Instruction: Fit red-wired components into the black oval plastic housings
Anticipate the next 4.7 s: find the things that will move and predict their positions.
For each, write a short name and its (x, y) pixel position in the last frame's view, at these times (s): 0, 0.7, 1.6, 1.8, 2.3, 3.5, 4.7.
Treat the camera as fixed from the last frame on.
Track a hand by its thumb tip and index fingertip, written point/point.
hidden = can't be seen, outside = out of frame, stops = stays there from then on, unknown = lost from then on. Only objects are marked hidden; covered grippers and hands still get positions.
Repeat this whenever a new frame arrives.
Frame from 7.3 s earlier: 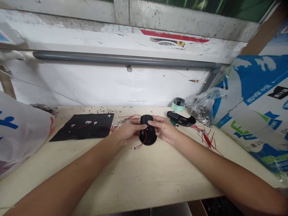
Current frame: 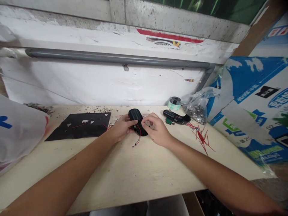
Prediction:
black oval plastic housing: (138, 122) (141, 122) (145, 118) (145, 119) (147, 121) stops
left hand: (140, 121)/(139, 117) (140, 116)/(140, 116) (138, 119)/(141, 118) (138, 120)/(142, 120) (141, 123)/(144, 120) (143, 121)/(146, 122) (140, 119)/(142, 121)
right hand: (143, 123)/(141, 125) (143, 120)/(142, 121) (146, 118)/(148, 117) (145, 119)/(149, 118) (145, 118)/(147, 117) (148, 117)/(151, 116) (145, 119)/(150, 116)

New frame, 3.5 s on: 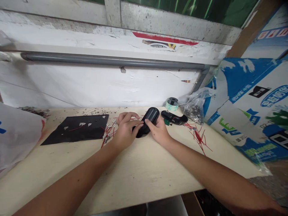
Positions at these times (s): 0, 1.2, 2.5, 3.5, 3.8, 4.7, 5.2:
black oval plastic housing: (147, 122) (146, 122) (142, 129) stops
red wire with metal contact: hidden hidden (128, 115) (141, 120) (140, 121) stops
left hand: (141, 123)/(143, 123) (137, 121)/(140, 122) (125, 116)/(127, 116) (140, 123)/(141, 121) (140, 122)/(142, 121) (138, 121)/(142, 125) (138, 121)/(143, 126)
right hand: (146, 118)/(148, 118) (143, 121)/(147, 118) (141, 124)/(144, 123) (144, 119)/(144, 121) (143, 122)/(140, 122) (144, 123)/(141, 127) (145, 124)/(142, 128)

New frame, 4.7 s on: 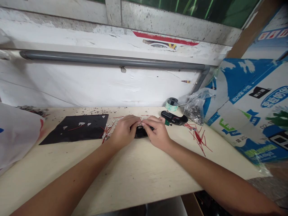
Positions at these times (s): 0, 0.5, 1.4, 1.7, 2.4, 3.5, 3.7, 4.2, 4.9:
red wire with metal contact: (141, 122) (141, 122) (141, 123) (141, 123) (142, 118) (136, 116) (136, 116) (143, 123) (143, 124)
left hand: (138, 121)/(142, 125) (138, 121)/(143, 126) (138, 121)/(142, 128) (138, 121)/(141, 129) (138, 121)/(141, 122) (138, 120)/(138, 123) (137, 119)/(137, 121) (144, 126)/(145, 129) (144, 128)/(144, 132)
right hand: (144, 123)/(141, 127) (145, 124)/(141, 128) (145, 124)/(142, 130) (144, 124)/(142, 130) (145, 119)/(142, 121) (144, 123)/(144, 120) (147, 119)/(146, 115) (145, 120)/(141, 119) (145, 120)/(142, 119)

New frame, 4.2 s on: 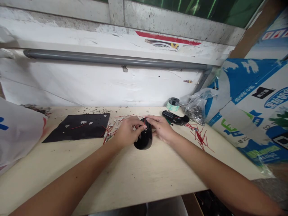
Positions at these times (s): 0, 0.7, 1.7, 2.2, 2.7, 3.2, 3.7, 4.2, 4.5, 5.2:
black oval plastic housing: (144, 134) (144, 134) (145, 134) (145, 134) (145, 134) (145, 134) (144, 131) (141, 128) stops
red wire with metal contact: (145, 122) (145, 123) (145, 128) (145, 128) (145, 128) (146, 128) (148, 124) (143, 121) (143, 121) (146, 121)
left hand: (146, 125)/(146, 129) (146, 128)/(146, 131) (144, 128)/(145, 130) (144, 129)/(145, 130) (145, 129)/(145, 133) (146, 130)/(146, 131) (148, 127)/(147, 128) (144, 124)/(144, 123) stops
right hand: (146, 119)/(143, 118) (146, 120)/(143, 119) (147, 120)/(144, 117) (147, 120)/(144, 119) (147, 121)/(144, 118) (146, 119)/(144, 117) (147, 117)/(145, 113) (143, 123)/(141, 122) (143, 124)/(140, 122) (143, 127)/(141, 126)

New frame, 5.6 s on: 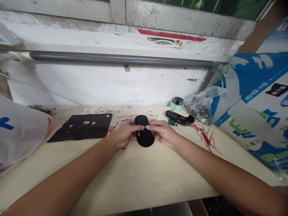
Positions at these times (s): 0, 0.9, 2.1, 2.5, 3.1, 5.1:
black oval plastic housing: (144, 131) (143, 133) (145, 134) (144, 134) (138, 118) hidden
red wire with metal contact: (149, 122) hidden hidden hidden (139, 109) hidden
left hand: (146, 128)/(146, 125) (147, 130)/(146, 129) (148, 131)/(145, 131) (148, 131)/(146, 130) (135, 115)/(137, 115) (130, 124)/(132, 120)
right hand: (146, 127)/(146, 127) (146, 129)/(144, 127) (146, 131)/(144, 129) (147, 131)/(144, 129) (151, 124)/(149, 117) unknown

